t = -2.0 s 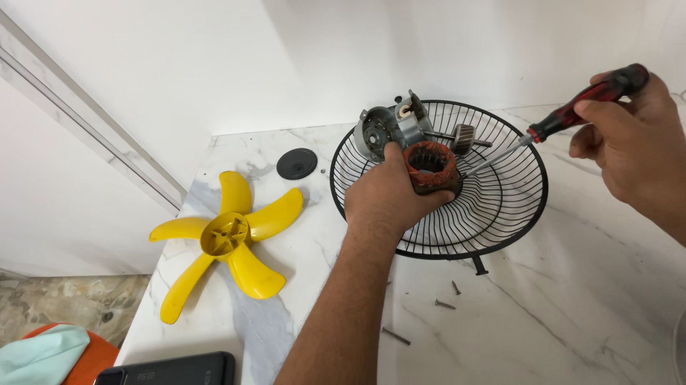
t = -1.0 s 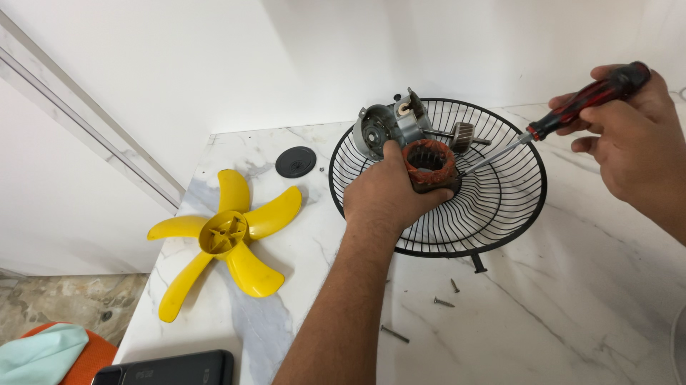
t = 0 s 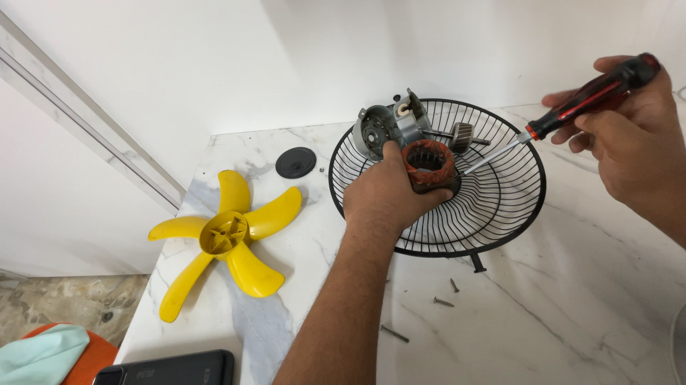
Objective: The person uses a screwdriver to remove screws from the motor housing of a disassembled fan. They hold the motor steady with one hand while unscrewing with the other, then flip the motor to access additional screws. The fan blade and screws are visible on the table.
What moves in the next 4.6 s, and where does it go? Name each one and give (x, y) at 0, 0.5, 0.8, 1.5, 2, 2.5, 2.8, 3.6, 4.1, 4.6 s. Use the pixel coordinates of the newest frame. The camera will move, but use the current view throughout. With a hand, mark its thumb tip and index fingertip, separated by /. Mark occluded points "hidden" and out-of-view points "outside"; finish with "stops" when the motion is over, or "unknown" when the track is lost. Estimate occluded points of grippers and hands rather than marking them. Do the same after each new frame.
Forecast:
red and black screwdriver: (566, 112) (567, 114) (566, 113) (565, 113) (565, 110) (565, 113) (566, 114) (566, 112) (587, 112) (558, 122)
right hand: (585, 120)/(605, 71) (580, 105)/(607, 76) (580, 105)/(605, 78) (587, 120)/(602, 77) (569, 109)/(596, 76) (582, 111)/(599, 70) (574, 105)/(600, 70) (585, 118)/(603, 71) (615, 94)/(619, 88) (580, 105)/(594, 90)

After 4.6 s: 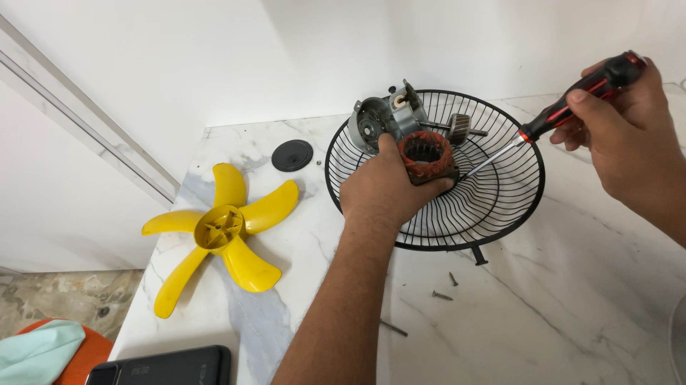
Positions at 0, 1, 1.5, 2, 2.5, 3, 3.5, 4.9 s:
left hand: (453, 191)/(394, 161) (441, 195)/(396, 147) stops
right hand: (580, 95)/(594, 80) (556, 116)/(580, 82) (564, 108)/(579, 73) (565, 104)/(587, 82) (580, 109)/(586, 74) (562, 105)/(576, 91) (571, 96)/(579, 89) (569, 106)/(573, 75)

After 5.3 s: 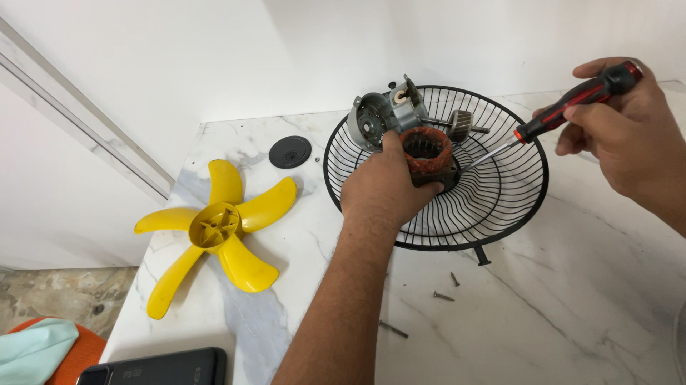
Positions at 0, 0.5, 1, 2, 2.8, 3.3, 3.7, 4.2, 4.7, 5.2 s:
right hand: (573, 106)/(582, 72) (570, 95)/(585, 83) (568, 104)/(579, 86) (566, 104)/(580, 88) (569, 95)/(575, 90) (578, 100)/(582, 92) (577, 109)/(587, 86) (577, 107)/(588, 95) (572, 107)/(575, 88) (562, 102)/(566, 79)

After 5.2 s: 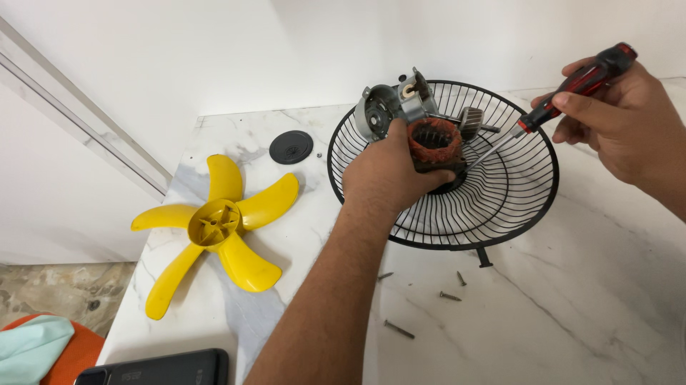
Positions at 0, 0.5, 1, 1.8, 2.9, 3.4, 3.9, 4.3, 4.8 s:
red and black screwdriver: (554, 105) (541, 106) (547, 107) (549, 108) (548, 109) (545, 106) (546, 107) (544, 106) (533, 96)
fan motor stator with copper windings: (435, 144) (419, 138) stops
left hand: (451, 183)/(402, 139) (428, 180)/(392, 129) (417, 177)/(395, 117) (416, 176)/(391, 116) (415, 176)/(391, 124) (415, 176)/(391, 123) (415, 176)/(389, 124) (416, 176)/(391, 121) (415, 178)/(388, 126)
right hand: (564, 96)/(569, 73) (555, 98)/(558, 76) (567, 110)/(558, 78) (566, 97)/(570, 72) (565, 94)/(561, 78) (556, 98)/(558, 98) (559, 97)/(571, 70) (566, 89)/(566, 74) (551, 81)/(553, 62)

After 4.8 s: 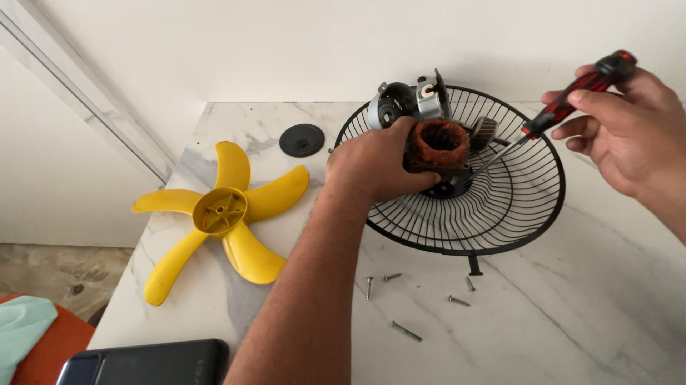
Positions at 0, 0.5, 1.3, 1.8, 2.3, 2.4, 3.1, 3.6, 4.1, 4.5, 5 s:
red and black screwdriver: (556, 111) (558, 116) (556, 120) (548, 112) (541, 113) (546, 114) (547, 118) stops
right hand: (577, 97)/(580, 78) (580, 102)/(584, 86) (580, 106)/(584, 91) (571, 96)/(574, 76) (563, 95)/(559, 80) (572, 98)/(569, 79) (567, 110)/(573, 79) (571, 112)/(574, 80) (571, 111)/(573, 87) (567, 108)/(573, 86) (571, 113)/(575, 89)

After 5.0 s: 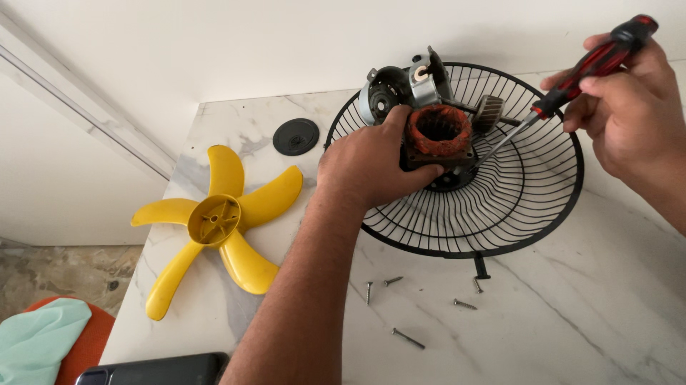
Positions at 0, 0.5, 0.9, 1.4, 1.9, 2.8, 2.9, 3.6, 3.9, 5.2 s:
right hand: (594, 81)/(597, 52) (594, 82)/(600, 45) (593, 81)/(604, 49) (573, 66)/(602, 45) (591, 80)/(603, 45) (592, 80)/(606, 45) (582, 76)/(604, 44) (584, 85)/(589, 46) (592, 81)/(591, 51) (590, 79)/(600, 47)

